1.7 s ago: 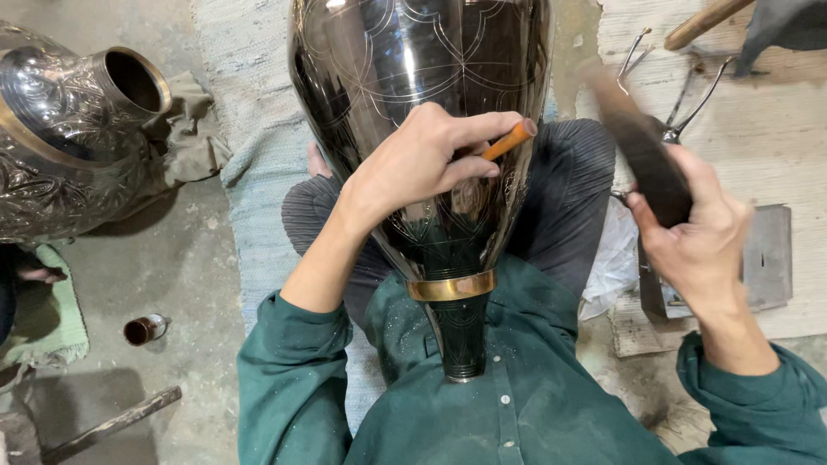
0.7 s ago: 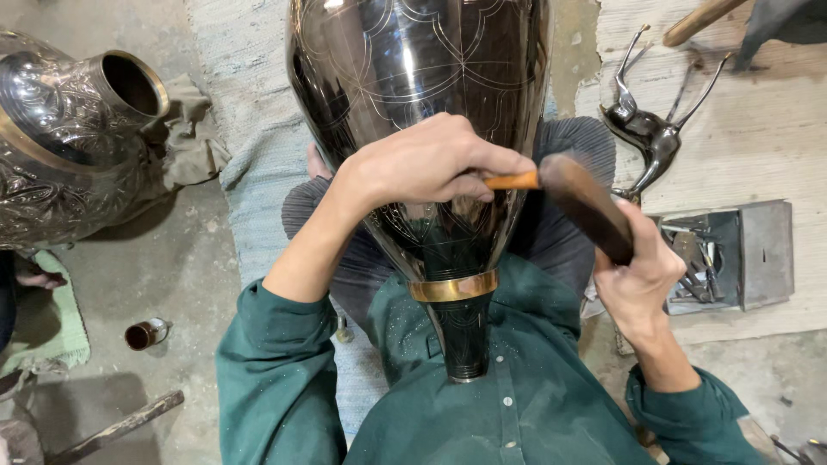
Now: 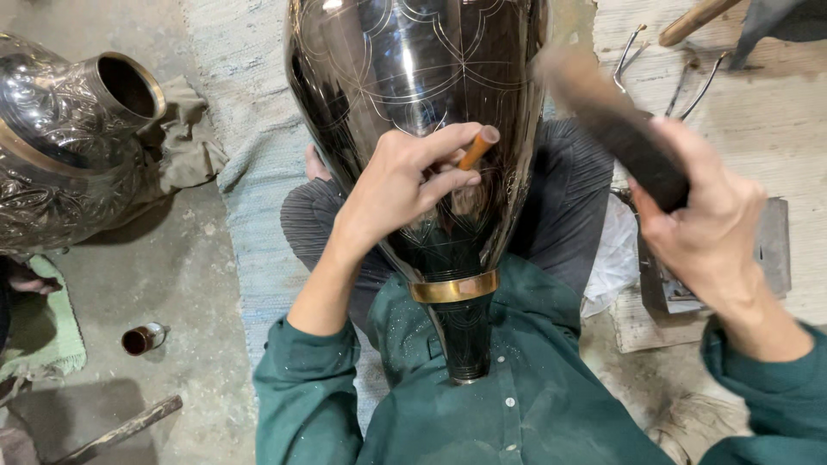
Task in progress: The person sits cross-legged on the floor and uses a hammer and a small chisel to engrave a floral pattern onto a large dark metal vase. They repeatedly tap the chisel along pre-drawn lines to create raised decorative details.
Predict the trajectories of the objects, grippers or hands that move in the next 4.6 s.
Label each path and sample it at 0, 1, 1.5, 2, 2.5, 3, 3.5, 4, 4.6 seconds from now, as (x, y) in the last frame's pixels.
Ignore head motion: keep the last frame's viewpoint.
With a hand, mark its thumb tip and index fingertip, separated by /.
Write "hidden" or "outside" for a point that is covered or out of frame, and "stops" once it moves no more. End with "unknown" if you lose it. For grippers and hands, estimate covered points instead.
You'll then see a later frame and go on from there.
small orange-handled chisel: (473, 152) (472, 166) (465, 152) (504, 174) (503, 194) (475, 134) (463, 155) (479, 166) (503, 197)
flat dark wooden mallet stick: (640, 152) (615, 164) (646, 152) (616, 218) (609, 245) (598, 230) (621, 175) (627, 181) (596, 238)
left hand: (476, 176)/(485, 125) (474, 183)/(484, 140) (473, 177)/(477, 128) (492, 196)/(520, 158) (488, 210)/(526, 187) (480, 161)/(499, 118) (473, 180)/(468, 128) (482, 189)/(490, 139) (488, 210)/(529, 178)
right hand: (648, 178)/(654, 126) (638, 186)/(624, 130) (625, 174)/(647, 120) (610, 221)/(634, 188) (596, 242)/(626, 218) (593, 248)/(612, 203) (640, 195)/(625, 144) (646, 200)/(641, 148) (595, 250)/(628, 221)

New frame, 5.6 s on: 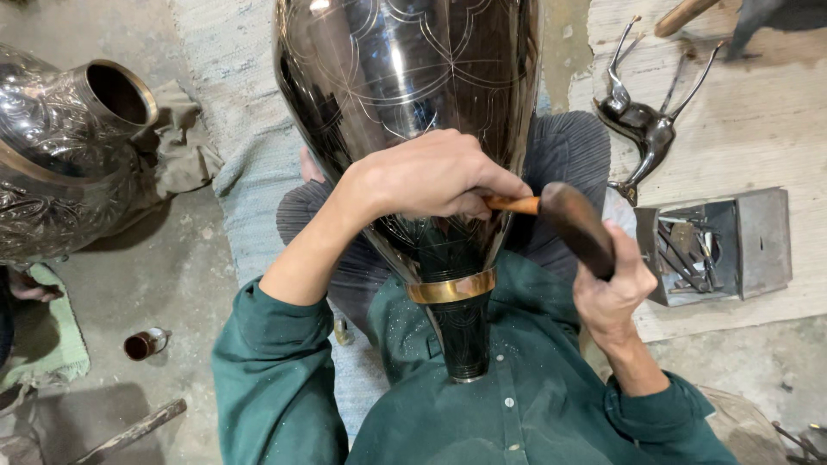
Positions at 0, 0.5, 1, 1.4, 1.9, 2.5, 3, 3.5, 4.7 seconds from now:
small orange-handled chisel: (507, 204) (489, 175) (437, 170) (422, 178) (443, 151) (461, 157) (449, 163) (467, 167) (503, 198)
flat dark wooden mallet stick: (588, 242) (643, 186) (609, 110) (565, 124) (619, 125) (607, 146) (623, 142) (626, 160) (618, 242)
left hand: (486, 218)/(532, 191) (482, 194)/(506, 151) (452, 181)/(439, 149) (439, 181)/(418, 160) (456, 170)/(441, 128) (468, 179)/(468, 132) (461, 181)/(451, 136) (474, 188)/(473, 137) (488, 217)/(524, 185)
right hand: (581, 234)/(611, 212) (620, 189)/(643, 149) (627, 136)/(613, 73) (652, 111)/(589, 74) (657, 156)/(617, 85) (633, 160)/(628, 95) (643, 161)/(622, 108) (647, 179)/(629, 129) (588, 236)/(627, 215)

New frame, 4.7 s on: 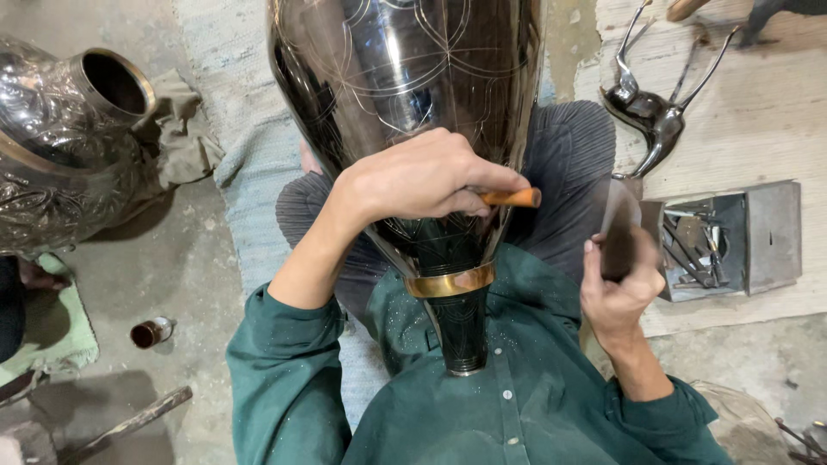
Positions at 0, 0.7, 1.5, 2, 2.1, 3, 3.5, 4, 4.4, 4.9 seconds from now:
small orange-handled chisel: (504, 198) (464, 169) (425, 166) (442, 163) (443, 165) (445, 180) (473, 180) (501, 192) (506, 203) (485, 184)
flat dark wooden mallet stick: (620, 243) (612, 181) (587, 114) (593, 131) (616, 108) (614, 134) (614, 184) (596, 231) (618, 239) (621, 206)
left hand: (488, 216)/(525, 184) (467, 189)/(478, 148) (445, 174)/(425, 149) (456, 175)/(443, 138) (457, 175)/(446, 140) (460, 187)/(445, 164) (478, 200)/(486, 157) (489, 211)/(524, 175) (491, 217)/(529, 186) (484, 202)/(502, 162)
right hand: (591, 236)/(630, 215) (628, 176)/(628, 142) (639, 119)/(595, 72) (642, 142)/(607, 87) (652, 124)/(610, 69) (641, 158)/(623, 106) (642, 194)/(642, 141) (601, 245)/(614, 215) (591, 243)/(622, 222) (627, 204)/(646, 176)

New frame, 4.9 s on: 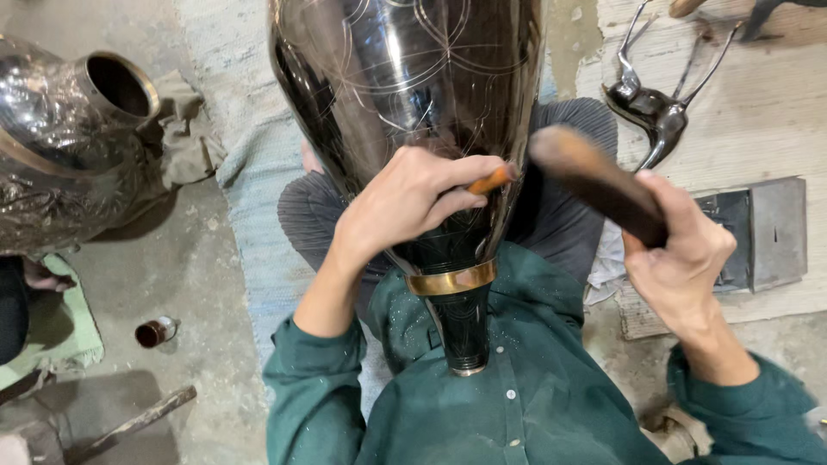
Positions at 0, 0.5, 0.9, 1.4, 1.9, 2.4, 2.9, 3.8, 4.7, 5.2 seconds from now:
small orange-handled chisel: (485, 183) (431, 173) (432, 173) (432, 186) (432, 190) (435, 192) (436, 196) (319, 211) (322, 218) (360, 190)
flat dark wooden mallet stick: (624, 204) (608, 140) (600, 114) (595, 119) (573, 142) (570, 144) (563, 156) (609, 148) (558, 190) (581, 195)
left hand: (483, 201)/(501, 161) (454, 180)/(436, 152) (449, 180)/(433, 153) (449, 187)/(431, 169) (450, 189)/(436, 182) (455, 193)/(437, 190) (456, 196)/(438, 193) (345, 208)/(322, 201) (348, 221)/(328, 208) (389, 202)/(370, 173)
right hand: (630, 202)/(650, 173) (645, 151)/(617, 104) (640, 142)/(610, 93) (650, 139)/(612, 85) (650, 135)/(600, 103) (630, 141)/(586, 104) (617, 149)/(586, 118) (571, 193)/(603, 159) (531, 213)/(565, 172) (557, 215)/(575, 174)

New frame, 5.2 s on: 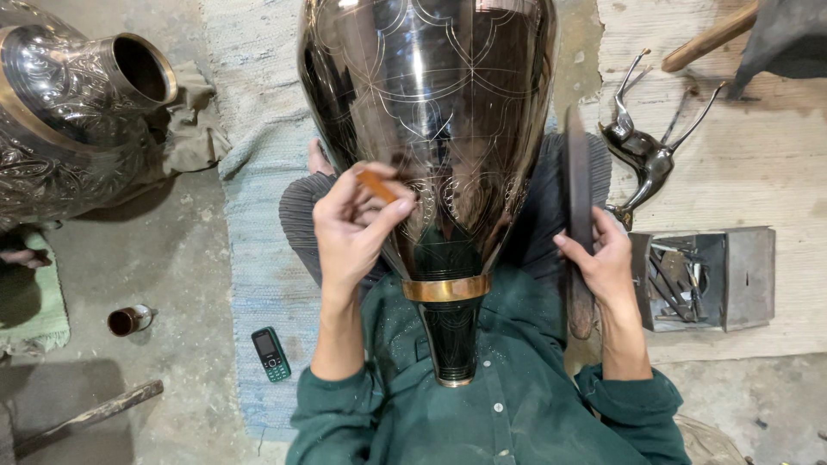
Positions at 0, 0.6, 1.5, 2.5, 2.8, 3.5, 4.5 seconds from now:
small orange-handled chisel: (381, 189) (502, 140) (517, 156) (432, 163) (433, 166) (515, 159) (477, 135)
flat dark wooden mallet stick: (579, 220) (618, 202) (621, 200) (585, 116) (551, 111) (622, 200) (626, 184)
left hand: (407, 202)/(392, 173) (499, 165)/(524, 106) (508, 173)/(545, 133) (452, 164)/(424, 145) (455, 167)/(429, 150) (508, 176)/(538, 137) (487, 157)/(492, 105)
right hand: (555, 236)/(574, 200) (577, 241)/(579, 211) (607, 202)/(648, 166) (650, 136)/(599, 71) (625, 140)/(585, 74) (615, 208)/(641, 169) (610, 207)/(631, 160)

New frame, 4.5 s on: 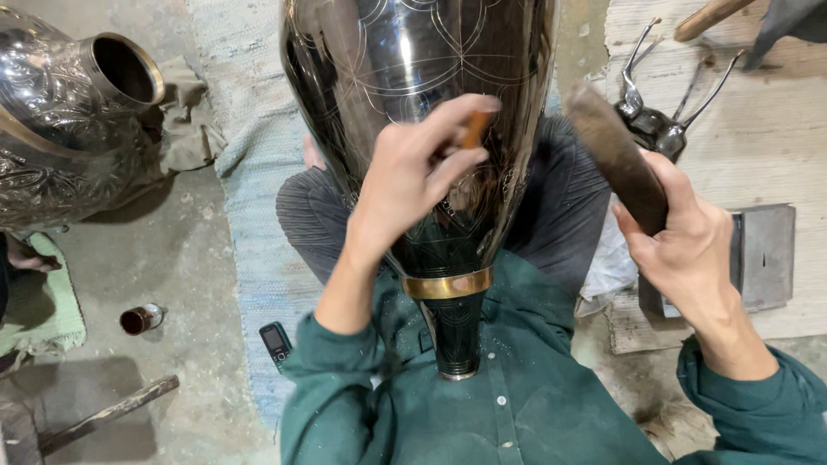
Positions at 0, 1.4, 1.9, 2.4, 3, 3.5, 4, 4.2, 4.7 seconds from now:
small orange-handled chisel: (473, 133) (488, 152) (453, 146) (464, 154) hidden hidden (423, 168) (451, 157) (461, 160)
flat dark wooden mallet stick: (633, 178) (654, 130) (624, 138) (614, 119) (562, 140) (534, 183) (615, 133) (634, 163) (626, 126)
left hand: (484, 156)/(488, 101) (489, 174)/(490, 136) (466, 163)/(454, 120) (472, 171)/(462, 137) (447, 173)/(430, 167) (437, 199)/(436, 190) (441, 171)/(417, 147) (465, 173)/(457, 123) (470, 175)/(454, 150)
right hand: (616, 202)/(640, 153) (663, 175)/(648, 99) (666, 170)/(631, 104) (660, 142)/(615, 68) (651, 137)/(571, 73) (590, 173)/(515, 125) (662, 155)/(625, 103) (641, 178)/(611, 114) (654, 154)/(619, 90)

